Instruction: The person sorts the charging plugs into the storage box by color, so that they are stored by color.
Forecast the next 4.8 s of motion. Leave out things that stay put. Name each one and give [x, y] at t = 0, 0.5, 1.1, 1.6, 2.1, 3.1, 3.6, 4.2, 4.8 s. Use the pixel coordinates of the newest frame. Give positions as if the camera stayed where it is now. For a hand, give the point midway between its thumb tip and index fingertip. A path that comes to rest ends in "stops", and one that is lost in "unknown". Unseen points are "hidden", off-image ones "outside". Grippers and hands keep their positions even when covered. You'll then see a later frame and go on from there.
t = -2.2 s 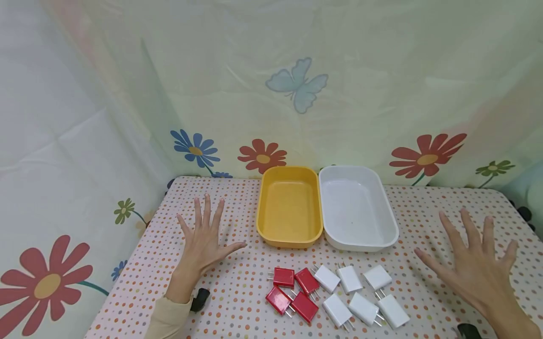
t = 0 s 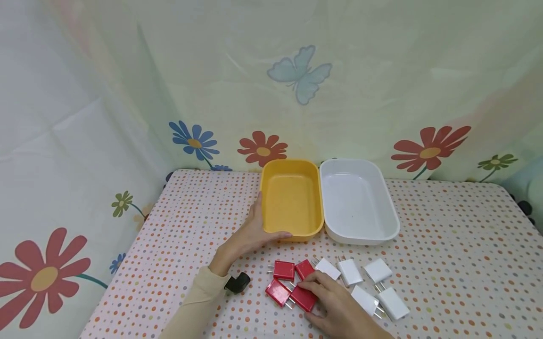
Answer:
red charging plug: [304, 299] [297, 300] [312, 283] [318, 209] [294, 201] [277, 215] stops
right hand: [311, 301] [308, 301] [320, 285] [327, 213] [304, 201] [287, 214] [286, 214] [290, 219] [287, 285]

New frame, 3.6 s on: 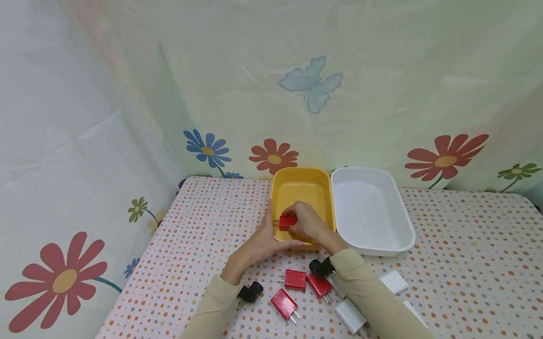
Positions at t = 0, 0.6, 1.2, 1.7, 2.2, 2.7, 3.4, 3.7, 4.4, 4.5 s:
red charging plug: [284, 303] [284, 303] [284, 303] [283, 304] [281, 306] [287, 310] [315, 229] [308, 217] [308, 224] [309, 224]
right hand: [297, 222] [302, 228] [299, 296] [293, 306] [293, 311] [295, 314] [321, 232] [315, 218] [316, 225] [318, 226]

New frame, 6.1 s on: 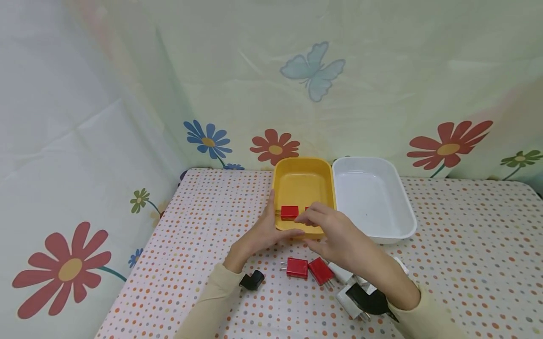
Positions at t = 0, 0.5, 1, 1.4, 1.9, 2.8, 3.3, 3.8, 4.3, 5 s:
red charging plug: [297, 267] [295, 267] [296, 267] [297, 268] [297, 267] [307, 216] [293, 195] [289, 194] [287, 196] [288, 198]
right hand: [311, 236] [300, 263] [303, 270] [303, 270] [304, 269] [313, 220] [302, 197] [297, 196] stops

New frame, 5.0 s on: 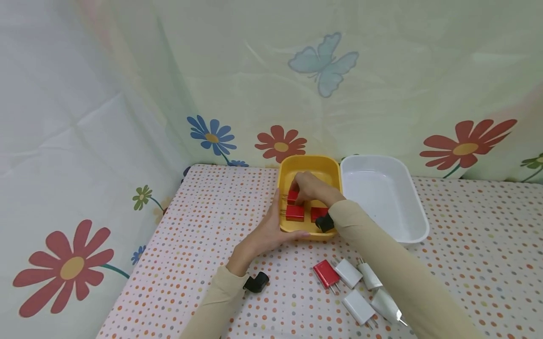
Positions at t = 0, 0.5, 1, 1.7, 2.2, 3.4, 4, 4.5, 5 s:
red charging plug: [327, 274] [327, 274] [327, 274] [326, 274] [320, 277] [316, 284] [325, 219] [315, 185] [314, 193]
right hand: [303, 198] [304, 193] [319, 215] [340, 281] [329, 282] [320, 288] [331, 225] [322, 188] [324, 193]

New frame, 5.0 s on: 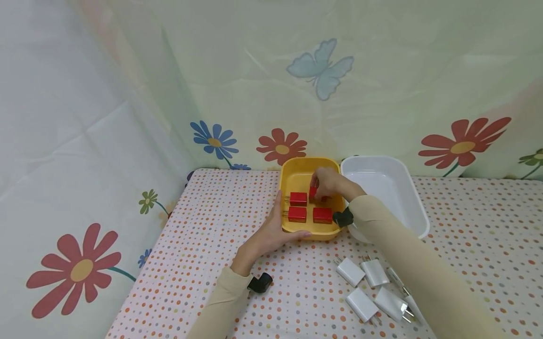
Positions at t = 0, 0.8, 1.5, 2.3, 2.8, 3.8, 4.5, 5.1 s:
white charging plug: [350, 272] [350, 272] [350, 272] [350, 273] [345, 276] [380, 223] [367, 211] [361, 212]
right hand: [325, 194] [329, 197] [337, 199] [361, 273] [352, 277] [384, 227] [376, 213] [369, 213]

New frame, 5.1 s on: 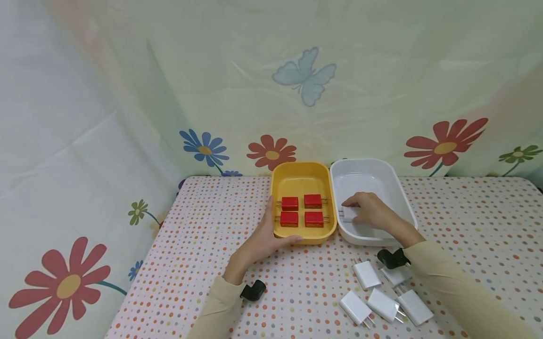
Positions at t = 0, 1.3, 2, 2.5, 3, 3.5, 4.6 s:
white charging plug: [356, 308] [356, 308] [351, 306] [342, 305] [342, 301] [379, 227] [376, 215]
right hand: [359, 215] [358, 279] [359, 310] [347, 309] [346, 305] [380, 232] [388, 214]

